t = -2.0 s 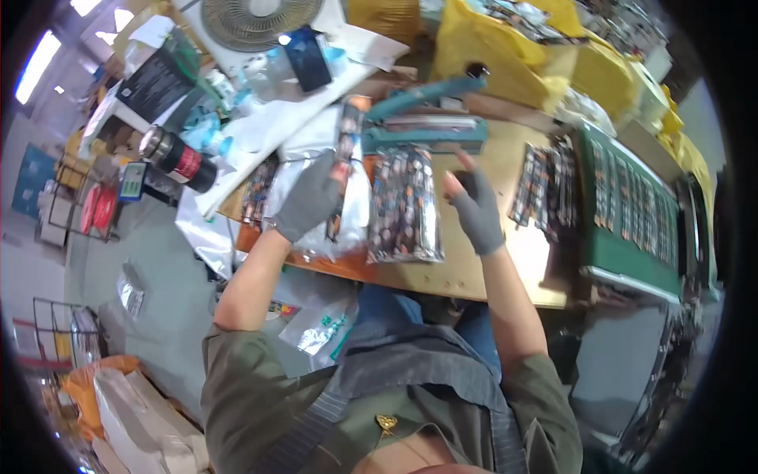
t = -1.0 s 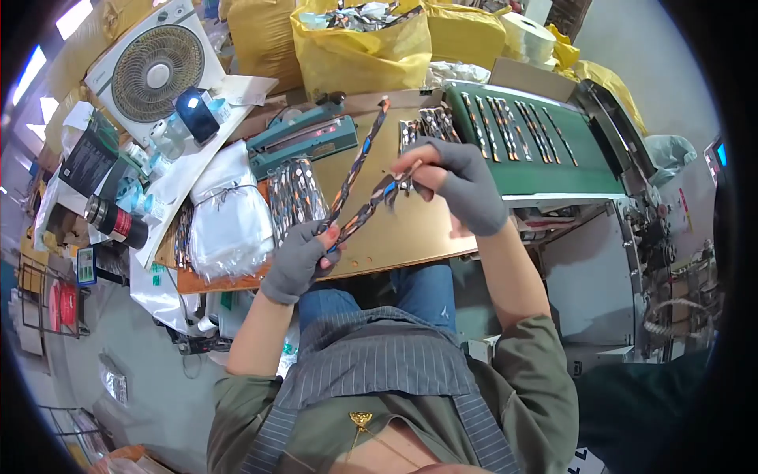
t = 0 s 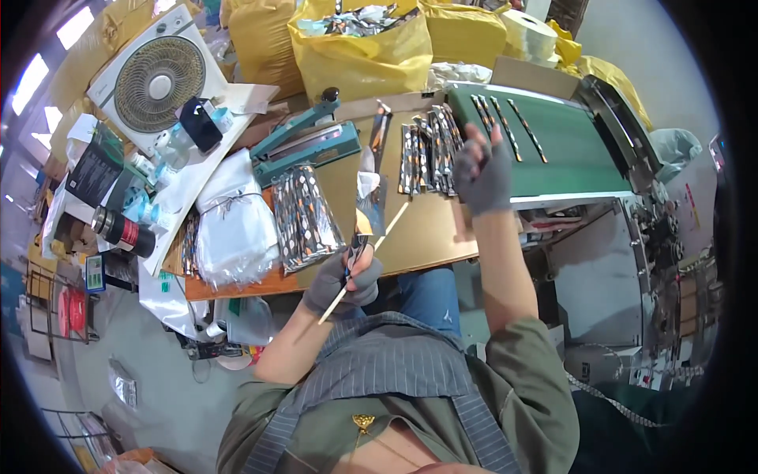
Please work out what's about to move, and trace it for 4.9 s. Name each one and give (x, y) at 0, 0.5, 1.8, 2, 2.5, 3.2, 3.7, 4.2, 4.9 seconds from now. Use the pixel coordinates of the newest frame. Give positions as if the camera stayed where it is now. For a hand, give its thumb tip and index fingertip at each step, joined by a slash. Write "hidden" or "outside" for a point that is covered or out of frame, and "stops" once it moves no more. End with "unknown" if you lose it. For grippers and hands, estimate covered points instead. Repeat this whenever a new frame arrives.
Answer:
patterned chopstick wrappers: (371, 190) (404, 221) (340, 199) (387, 176) (354, 6) (376, 50) (382, 88) hidden hidden
bundle of patterned chopstick packets: (429, 154) (429, 154) (429, 154) (429, 154) (429, 154) (429, 154) (429, 154) (405, 166) (378, 181)
left hand: (353, 250)/(350, 275) (392, 262)/(392, 281) (351, 208)/(362, 217) (398, 184)/(405, 206) (374, 36)/(362, 47) (369, 85)/(369, 102) (373, 53)/(377, 57) (379, 139)/(362, 144) (388, 213)/(363, 159)
right hand: (490, 125)/(467, 126) (469, 127)/(455, 145) (683, 259)/(681, 252) (643, 306)/(650, 309) (600, 246)/(614, 236) (424, 145)/(456, 137) (424, 150)/(454, 146) (407, 158)/(440, 139) (374, 207)/(383, 144)

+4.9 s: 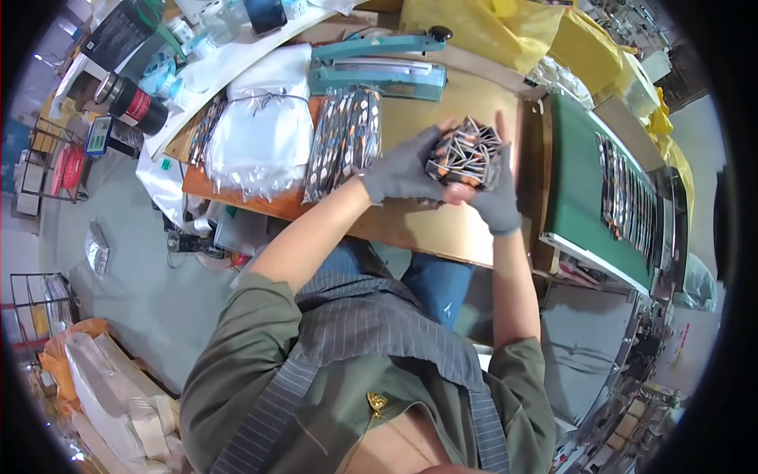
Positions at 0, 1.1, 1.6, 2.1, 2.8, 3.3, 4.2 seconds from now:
bundle of patterned chopstick packets: (464, 156) (379, 272) (405, 274) (408, 241) (467, 160) (434, 183) (376, 127)
small clear plastic bag: hidden hidden (319, 186) (387, 237) (471, 148) (439, 176) (376, 121)
left hand: (454, 194)/(456, 121) (263, 125)/(258, 125) (294, 133)/(309, 150) (377, 290)/(365, 285) (435, 115)/(422, 122) (475, 136)/(475, 120) (377, 102)/(371, 106)
right hand: (449, 186)/(488, 120) (387, 184)/(368, 167) (422, 192)/(398, 172) (447, 226)/(420, 222) (547, 141)/(544, 143) (500, 152)/(514, 147) (435, 51)/(443, 56)

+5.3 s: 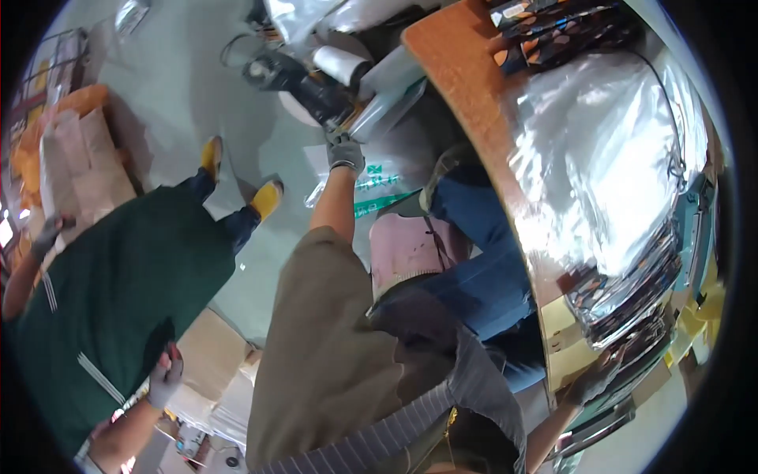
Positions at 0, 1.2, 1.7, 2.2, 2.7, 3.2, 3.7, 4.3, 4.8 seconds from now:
large clear bag with white label: (373, 178) (461, 238) (476, 257) (485, 263) (564, 262) (546, 239) (545, 231) stops
bundle of patterned chopstick packets: (644, 348) (644, 348) (644, 348) (644, 348) (644, 348) (644, 348) (644, 348) (647, 322) (619, 348)
left hand: (356, 152)/(345, 134) (537, 383)/(536, 375) (531, 393)/(532, 386) (533, 400)/(532, 394) (451, 287)/(444, 261) (427, 270)/(424, 259) (472, 334)/(462, 320) (654, 338)/(647, 306) (632, 363)/(638, 328)
right hand: (609, 348)/(628, 343) (579, 362)/(578, 353) (570, 376)/(571, 368) (573, 385)/(583, 362) (687, 342)/(694, 324) (669, 306)/(682, 320) (651, 327)/(649, 337) (643, 325)/(640, 311) (636, 348)/(631, 331)

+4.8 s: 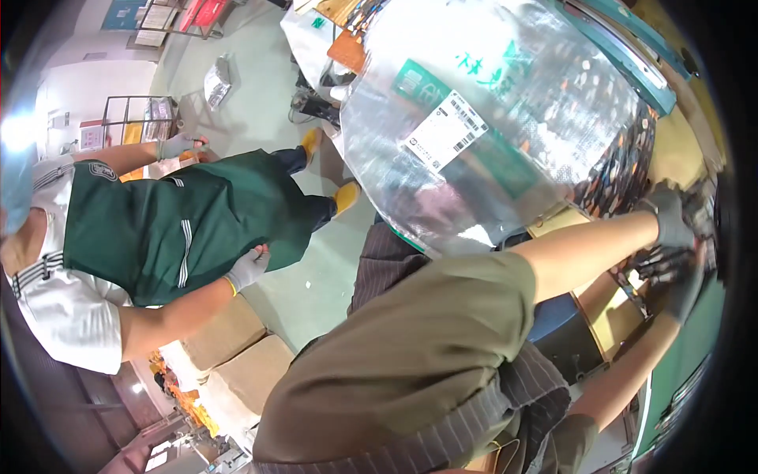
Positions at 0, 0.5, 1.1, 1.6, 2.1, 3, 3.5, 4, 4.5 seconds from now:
large clear bag with white label: (474, 130) (474, 130) (474, 130) (474, 130) (461, 123) (377, 189) (399, 186) (331, 197) (331, 197)
bundle of patterned chopstick packets: (675, 249) (690, 245) (648, 288) (688, 299) (537, 343) (484, 312) (513, 304) (511, 287) (514, 296)
small clear plastic bag: hidden hidden hidden hidden hidden hidden hidden (453, 37) (562, 171)
left hand: (690, 237)/(674, 195) (702, 240)/(689, 201) (657, 292)/(645, 271) (648, 344)/(689, 277) (601, 129)/(581, 86) (428, 210)/(426, 175) (474, 216)/(470, 208) (444, 11)/(435, 7) (547, 145)/(541, 146)
right hand: (699, 242)/(685, 230) (711, 234)/(708, 218) (668, 283)/(661, 263) (676, 326)/(702, 280) (625, 307)/(614, 301) (602, 258)/(591, 255) (620, 256)/(607, 254) (606, 225)/(595, 220) (595, 221)/(591, 194)

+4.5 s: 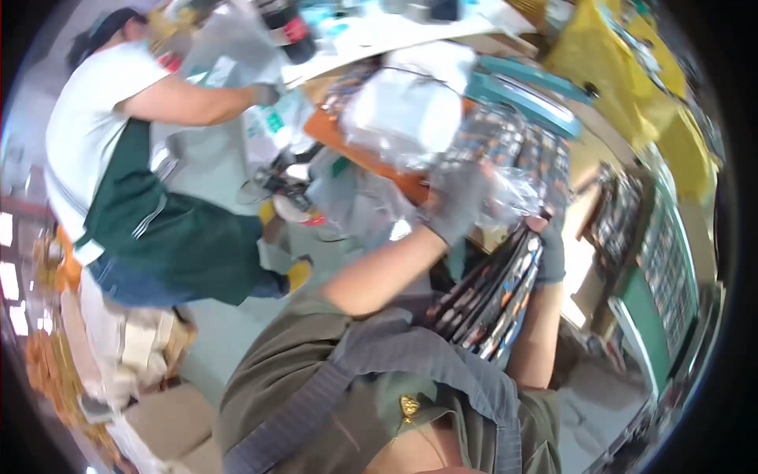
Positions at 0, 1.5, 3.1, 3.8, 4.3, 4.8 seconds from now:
teal heat sealer: (525, 97) (525, 97) (527, 90) (540, 96) stops
bundle of patterned chopstick packets: (491, 294) (610, 274) (514, 142) (486, 139) stops
small clear plastic bag: (503, 196) (617, 269) (516, 138) (486, 139) stops
bundle of patterned chopstick packets: (616, 216) (616, 216) (616, 216) (591, 208) (636, 206) (524, 296)
left hand: (492, 180)/(487, 183) (607, 216)/(604, 204) (515, 125)/(505, 121) (603, 192)/(575, 167) (610, 239)/(619, 185) (555, 267)/(560, 256)
right hand: (534, 222)/(526, 209) (640, 278)/(640, 278) (571, 101)/(575, 107) (604, 200)/(611, 217) (619, 233)/(638, 201) (576, 239)/(558, 217)

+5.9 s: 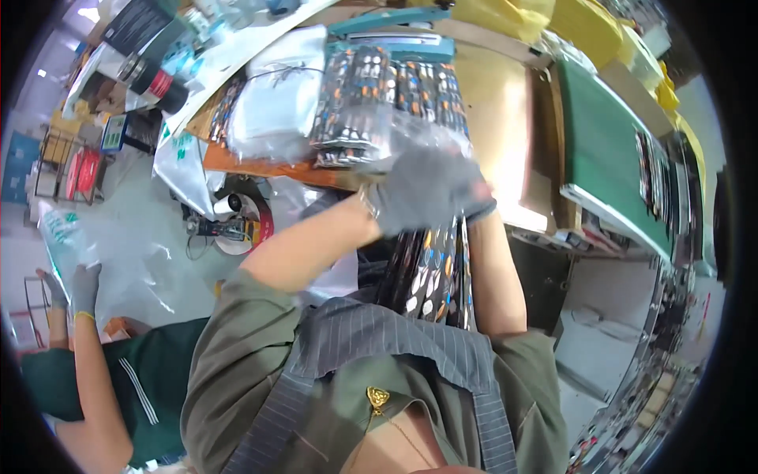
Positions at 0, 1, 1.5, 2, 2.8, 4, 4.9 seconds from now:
bundle of patterned chopstick packets: (429, 273) (416, 228) (384, 219) (510, 130) (444, 257) (457, 233) (531, 175)
small clear plastic bag: (397, 136) hidden hidden (460, 84) hidden (463, 200) (531, 161)
left hand: (467, 179)/(450, 178) (373, 195)/(408, 197) (371, 206)/(393, 196) (481, 176)/(480, 103) (405, 175)/(426, 183) (464, 155)/(453, 146) (518, 95)/(516, 94)
right hand: (463, 148)/(439, 138) (488, 160)/(477, 149) (424, 178)/(413, 179) (480, 182)/(509, 108) (467, 187)/(452, 174) (491, 169)/(501, 166) (587, 156)/(590, 159)

